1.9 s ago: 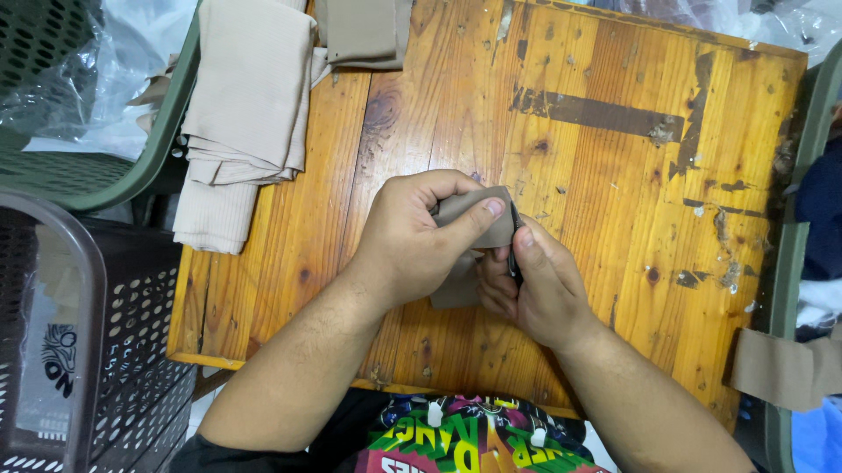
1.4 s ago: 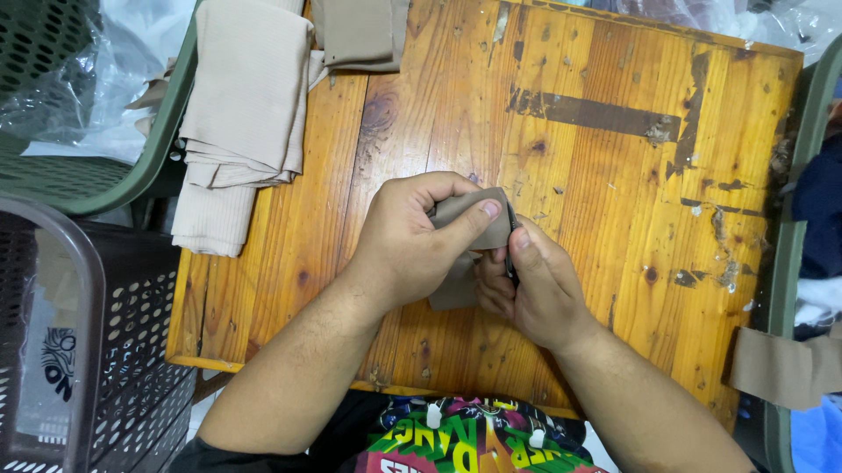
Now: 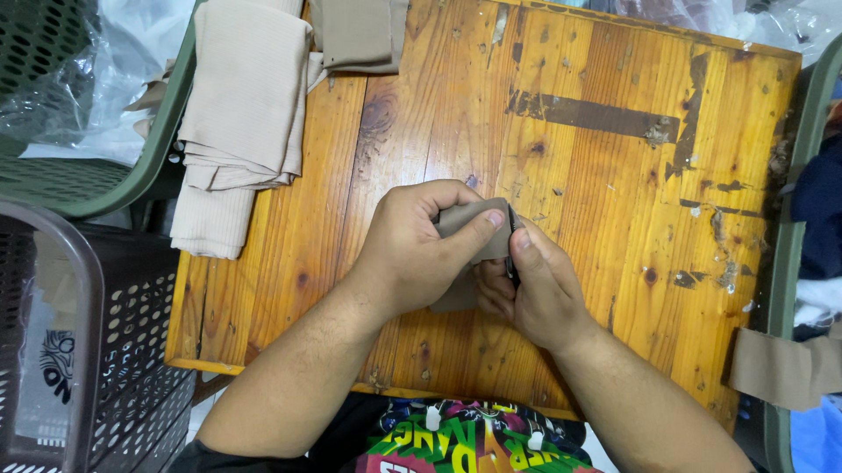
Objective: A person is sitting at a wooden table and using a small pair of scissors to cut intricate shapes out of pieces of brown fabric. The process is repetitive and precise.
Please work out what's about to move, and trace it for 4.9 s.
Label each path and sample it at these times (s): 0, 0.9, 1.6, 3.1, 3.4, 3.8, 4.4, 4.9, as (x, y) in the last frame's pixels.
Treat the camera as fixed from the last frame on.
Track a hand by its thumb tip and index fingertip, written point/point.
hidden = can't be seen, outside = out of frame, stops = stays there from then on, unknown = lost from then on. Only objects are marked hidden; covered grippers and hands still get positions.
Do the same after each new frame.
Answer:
brown fabric strip: (476, 251) (477, 252) (472, 244) (457, 253) (452, 242) (453, 251) stops
left hand: (492, 212)/(493, 226) (491, 212)/(493, 223) (490, 206)/(494, 211) (484, 199)/(478, 176) (478, 189)/(482, 161) (481, 197)/(474, 150) (481, 207)/(477, 160) (486, 208)/(482, 160)
right hand: (520, 232)/(490, 261) (518, 232)/(495, 262) (523, 228)/(491, 253) (538, 218)/(492, 229) (524, 219)/(479, 233) (521, 225)/(486, 247) (517, 225)/(489, 249) (517, 225)/(491, 253)

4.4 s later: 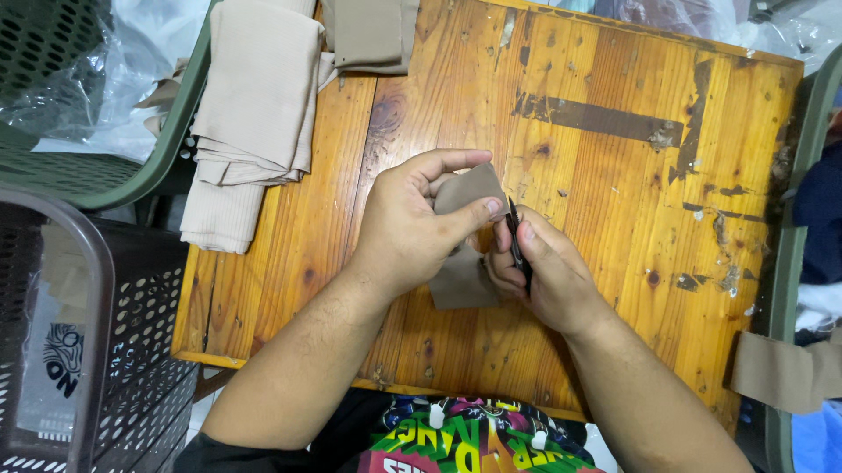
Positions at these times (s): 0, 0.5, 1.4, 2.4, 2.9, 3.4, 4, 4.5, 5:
left hand: (490, 204)/(486, 158) (495, 205)/(491, 158) (492, 204)/(489, 157) (491, 204)/(491, 157) (491, 207)/(490, 161) (484, 210)/(487, 163) (489, 215)/(491, 171) (490, 215)/(495, 170) (495, 219)/(498, 177)

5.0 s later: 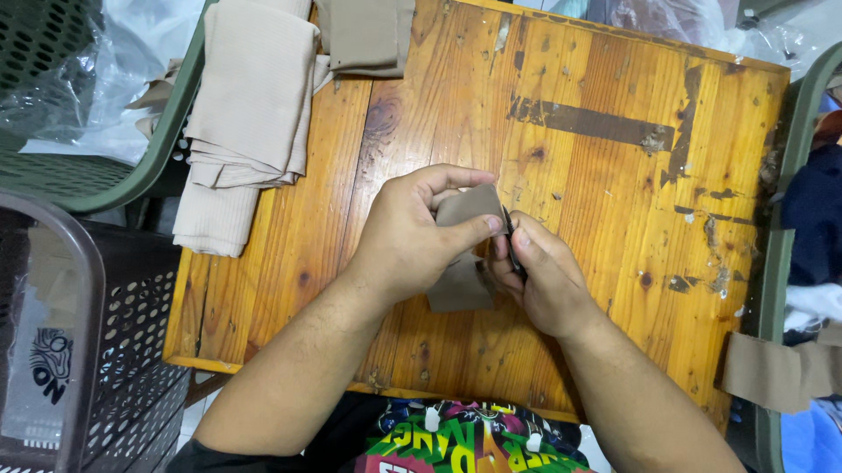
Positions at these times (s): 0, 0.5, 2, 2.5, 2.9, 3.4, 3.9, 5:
small black snip scissors: (510, 243) (508, 245) (509, 230) stops
left hand: (491, 222)/(494, 180) (488, 219)/(489, 176) (490, 209)/(489, 173) (495, 210)/(493, 169) (491, 206)/(490, 169) (493, 207)/(491, 169) (493, 207)/(494, 169) (503, 207)/(504, 193)

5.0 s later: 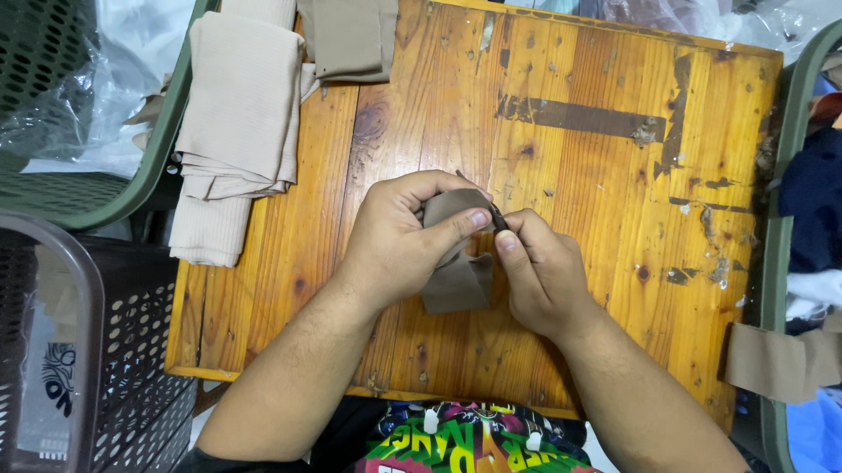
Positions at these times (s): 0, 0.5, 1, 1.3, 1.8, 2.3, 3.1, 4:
brown fabric strip: (451, 255) (453, 255) (456, 254) (456, 254) (457, 252) (452, 257) (481, 203) (448, 197)
small black snip scissors: (501, 227) (503, 227) (505, 228) (504, 228) (510, 225) (529, 213) (603, 194) (558, 255)
left hand: (487, 209)/(488, 194) (491, 209)/(488, 193) (490, 205)/(495, 205) (492, 206)/(495, 208) (494, 204)/(494, 203) (486, 222)/(483, 189) (461, 231)/(467, 183) (448, 186)/(421, 145)
right hand: (507, 232)/(490, 244) (509, 233)/(494, 248) (514, 233)/(498, 246) (508, 234)/(494, 247) (518, 231)/(497, 244) (537, 212)/(510, 226) (569, 192)/(565, 192) (549, 286)/(536, 273)

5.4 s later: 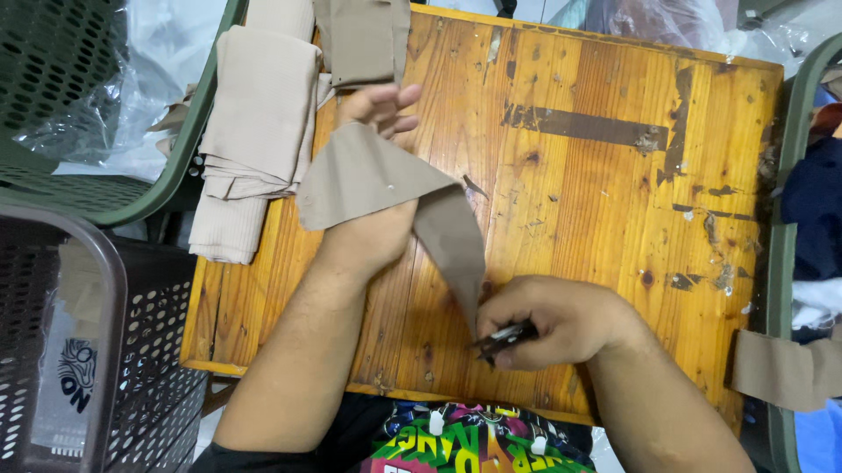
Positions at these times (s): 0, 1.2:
brown fabric strip: (408, 191) (426, 209)
small black snip scissors: (507, 339) (529, 259)
left hand: (420, 159)/(386, 92) (456, 229)/(450, 282)
right hand: (494, 364)/(496, 361) (489, 266)/(485, 262)

